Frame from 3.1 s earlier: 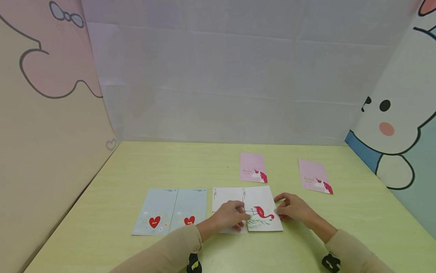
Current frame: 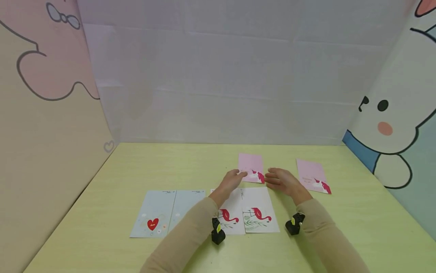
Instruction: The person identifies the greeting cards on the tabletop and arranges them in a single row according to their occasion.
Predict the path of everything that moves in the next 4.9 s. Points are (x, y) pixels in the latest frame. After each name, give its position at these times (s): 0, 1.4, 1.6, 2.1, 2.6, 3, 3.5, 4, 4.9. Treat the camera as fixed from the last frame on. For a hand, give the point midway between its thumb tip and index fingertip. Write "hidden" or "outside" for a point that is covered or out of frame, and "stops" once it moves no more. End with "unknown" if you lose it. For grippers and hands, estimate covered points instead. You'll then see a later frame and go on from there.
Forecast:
pink unicorn greeting card: (251, 168) (270, 170) (276, 174) (289, 185) (298, 200) (300, 206) (297, 210) stops
left hand: (241, 171) (257, 178) (263, 182) (278, 194) (285, 211) (287, 216) (287, 220) (284, 218) (291, 203)
right hand: (269, 170) (285, 177) (291, 180) (304, 189) (313, 203) (314, 211) (312, 215) (310, 215) (319, 200)

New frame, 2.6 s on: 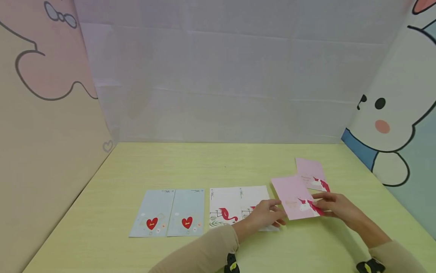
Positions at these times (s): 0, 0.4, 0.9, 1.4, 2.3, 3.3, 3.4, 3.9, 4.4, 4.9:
pink unicorn greeting card: (296, 198) (298, 205) (296, 208) stops
left hand: (283, 209) (285, 214) (285, 218) (283, 217) (289, 202) (300, 178) (300, 177) (301, 173) (300, 174) (303, 175)
right hand: (311, 201) (313, 209) (311, 213) (308, 213) (317, 198) (337, 182) stops

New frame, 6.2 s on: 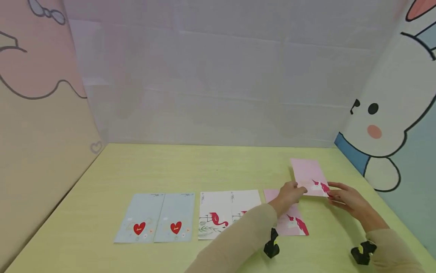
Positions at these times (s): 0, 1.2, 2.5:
pink unicorn greeting card: (310, 177) (319, 202) (318, 212)
left hand: (302, 187) (310, 216) (312, 236)
right hand: (327, 189) (335, 211) (332, 218)

